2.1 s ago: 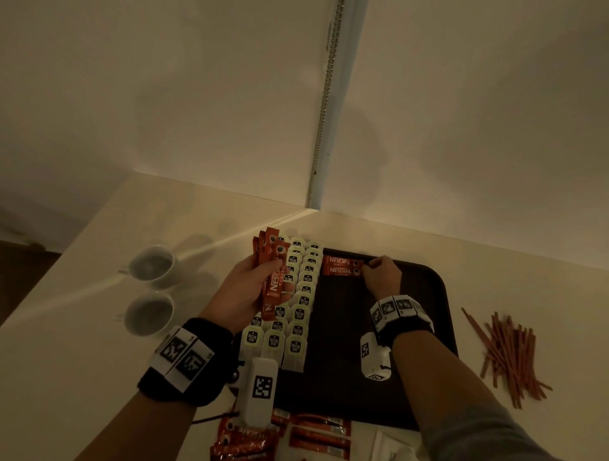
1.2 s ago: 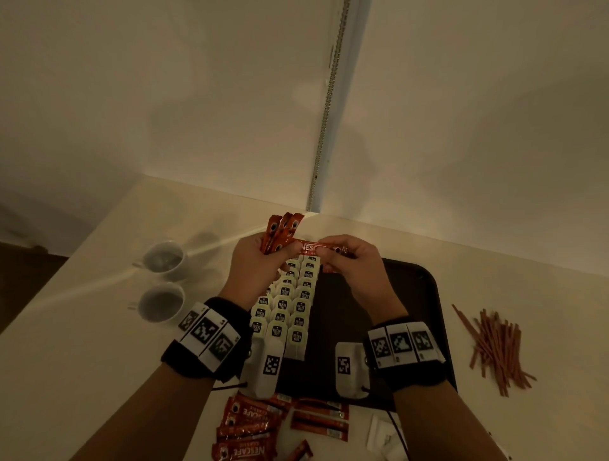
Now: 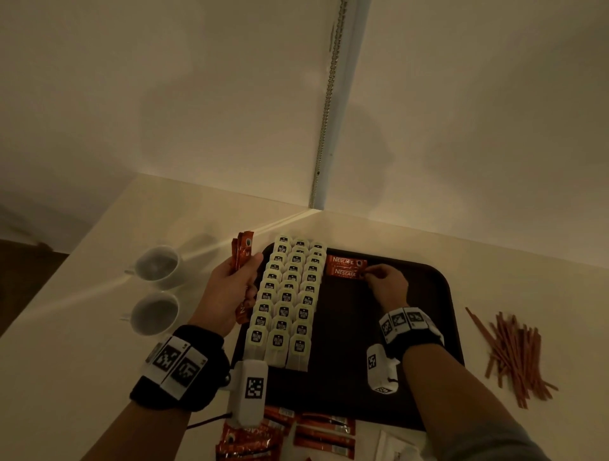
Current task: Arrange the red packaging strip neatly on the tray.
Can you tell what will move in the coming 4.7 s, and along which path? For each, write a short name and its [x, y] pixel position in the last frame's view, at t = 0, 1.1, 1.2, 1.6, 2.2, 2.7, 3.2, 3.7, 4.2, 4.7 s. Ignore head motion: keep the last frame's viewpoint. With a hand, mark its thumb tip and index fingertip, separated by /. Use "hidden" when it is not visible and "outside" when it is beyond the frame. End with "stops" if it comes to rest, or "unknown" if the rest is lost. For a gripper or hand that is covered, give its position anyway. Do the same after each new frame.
bunch of red Nescafe sachets: [244, 266] [268, 252] [264, 250] [259, 245] [241, 243] [238, 249] [238, 251] [257, 257] [275, 253] [254, 251]
red Nescafe sachet: hidden [283, 274] [292, 261] [297, 263] [293, 260] [350, 273] [343, 278] [345, 280] hidden hidden
red Nescafe sachet: hidden hidden hidden hidden hidden hidden hidden hidden [305, 263] [293, 270]
left hand: [260, 256]/[252, 269] [293, 247]/[299, 253] [290, 249]/[290, 252] [281, 252]/[283, 254] [277, 256]/[266, 256] [253, 250]/[256, 253] [252, 253]/[255, 256] [264, 259]/[271, 253] [296, 263]/[293, 269] [277, 264]/[277, 260]
right hand: [367, 274]/[365, 271] [299, 248]/[296, 245] [310, 246]/[306, 244] [293, 263]/[297, 252] [317, 260]/[309, 251] [375, 275]/[373, 269] [364, 280]/[365, 274] [365, 282]/[368, 277] [301, 262]/[303, 254] [306, 258]/[297, 254]

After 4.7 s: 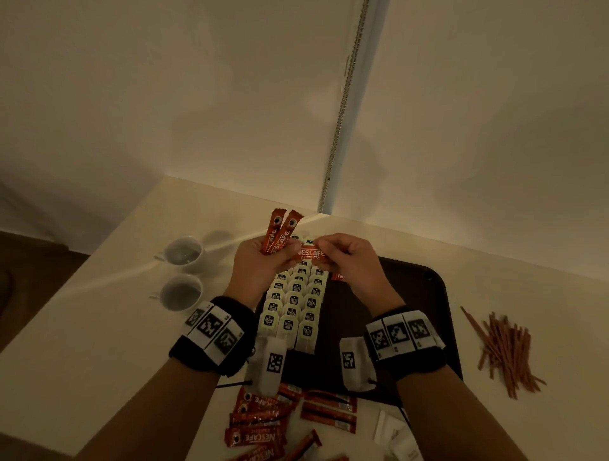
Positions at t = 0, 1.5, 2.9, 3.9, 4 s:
bunch of red Nescafe sachets: [279, 234] [268, 234] [285, 240] [256, 253] [258, 254]
red Nescafe sachet: [310, 253] [350, 280] hidden hidden [349, 282]
red Nescafe sachet: hidden hidden [316, 255] [352, 282] [352, 291]
left hand: [297, 246]/[298, 242] [275, 236]/[287, 245] [298, 254]/[298, 250] [257, 247]/[271, 256] [257, 249]/[272, 258]
right hand: [321, 243]/[314, 240] [368, 283]/[370, 278] [302, 257]/[306, 251] [378, 286]/[376, 280] [375, 296]/[372, 290]

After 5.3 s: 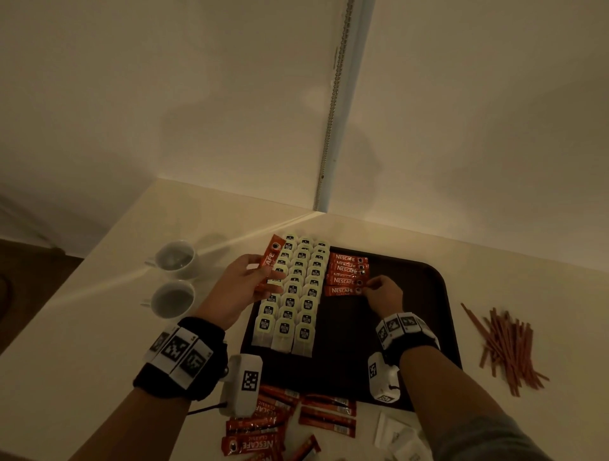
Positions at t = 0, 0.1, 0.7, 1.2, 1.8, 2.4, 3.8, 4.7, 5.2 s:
bunch of red Nescafe sachets: [269, 260] [272, 261] [297, 255] [293, 247] [349, 272] [346, 291] [345, 297] stops
bunch of red Nescafe sachets: [256, 432] [256, 432] [256, 432] [256, 432] [256, 432] [256, 432] [248, 445] [233, 393] [259, 274]
left hand: [267, 265]/[273, 261] [270, 266]/[271, 264] [294, 252]/[297, 243] [293, 253]/[291, 240] [243, 293]/[249, 283] [179, 357]/[190, 350] [133, 431]/[146, 425] [116, 430]/[131, 421] [274, 262]/[296, 263]
right hand: [365, 289]/[369, 283] [366, 286]/[372, 281] [302, 250]/[301, 246] [313, 244]/[310, 239] [372, 274]/[369, 269] [370, 296]/[368, 290] outside/[241, 394] [222, 412]/[231, 388] [255, 269]/[242, 254]

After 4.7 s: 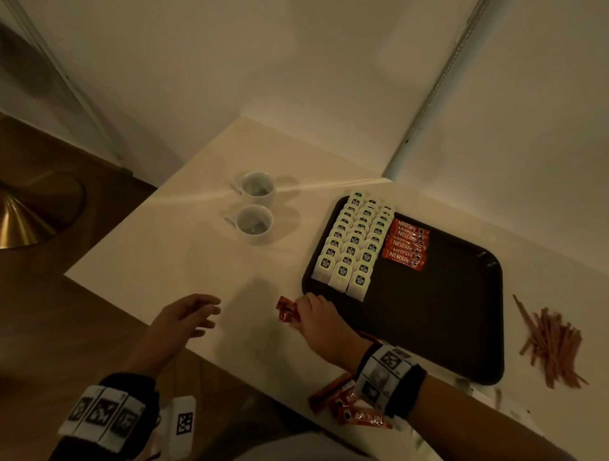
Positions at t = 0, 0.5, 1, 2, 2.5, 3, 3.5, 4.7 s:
bunch of red Nescafe sachets: [292, 312] [360, 205] [398, 209] [396, 208] [384, 196] [373, 210] [345, 221] [372, 227]
red Nescafe sachet: hidden hidden hidden [420, 210] [429, 205] [416, 216] [405, 263] [405, 260]
left hand: [211, 305]/[222, 302] [385, 192]/[399, 200] [417, 195]/[425, 201] [427, 221]/[420, 214] [412, 205]/[408, 200] [397, 211]/[393, 211] [359, 213]/[356, 217] [390, 225]/[388, 225]
right hand: [289, 320]/[295, 305] [365, 195]/[350, 182] [419, 180]/[402, 170] [435, 191]/[429, 186] [432, 204]/[435, 198] [435, 215]/[432, 209] [425, 273]/[422, 266] [407, 218]/[406, 217]

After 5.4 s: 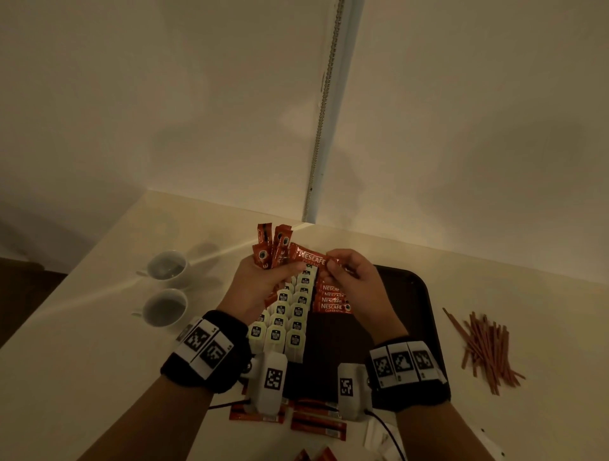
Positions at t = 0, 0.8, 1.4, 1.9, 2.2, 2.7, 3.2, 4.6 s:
bunch of red Nescafe sachets: [270, 255] [269, 259] [241, 283] [245, 285] [250, 286] [265, 278] [272, 265] [246, 284]
red Nescafe sachet: [310, 257] [310, 271] [336, 321] [333, 309] stops
red Nescafe sachet: hidden hidden hidden hidden hidden [288, 279] [304, 277] [331, 315]
left hand: [302, 264]/[296, 260] [293, 261]/[290, 264] [255, 274]/[254, 277] [258, 278]/[258, 280] [259, 281]/[261, 283] [286, 278]/[282, 284] [294, 277]/[290, 276] [256, 267]/[264, 282]
right hand: [330, 263]/[324, 257] [330, 270]/[317, 262] [354, 321]/[351, 315] [352, 312]/[353, 305] [351, 311]/[354, 303] [354, 292]/[356, 288] [309, 280]/[310, 270] [352, 318]/[352, 312]

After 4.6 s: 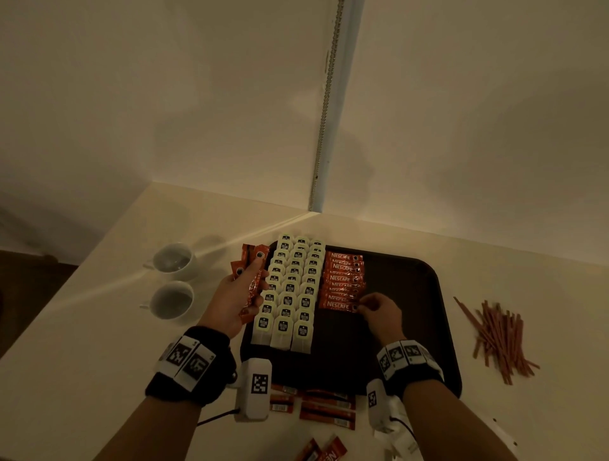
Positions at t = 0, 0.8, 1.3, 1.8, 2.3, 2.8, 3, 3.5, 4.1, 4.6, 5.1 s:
bunch of red Nescafe sachets: [251, 276] [267, 278] [273, 255] [268, 257] [255, 258] [252, 265] [250, 263] [253, 263] [274, 291] [259, 264] [267, 262]
red Nescafe sachet: hidden [278, 269] [305, 279] [305, 277] [317, 274] [340, 317] [339, 309] [339, 309] [340, 316] stops
red Nescafe sachet: hidden hidden hidden hidden hidden hidden hidden hidden [293, 274] [295, 270] [308, 269]
left hand: [260, 259]/[270, 274] [273, 273]/[280, 275] [297, 268]/[294, 269] [294, 262]/[292, 266] [278, 256]/[280, 265] [267, 254]/[274, 270] [265, 255]/[273, 270] [267, 254]/[274, 270] [271, 245]/[301, 291] [295, 279]/[293, 262] [300, 266]/[298, 272]
right hand: [360, 308]/[360, 302] [363, 300]/[367, 295] [314, 273]/[315, 267] [318, 271]/[318, 265] [345, 272]/[340, 266] [361, 317]/[359, 311] [360, 311]/[358, 306] [362, 311]/[361, 303] [344, 275]/[345, 273] [318, 278]/[320, 269] [313, 278]/[310, 260]

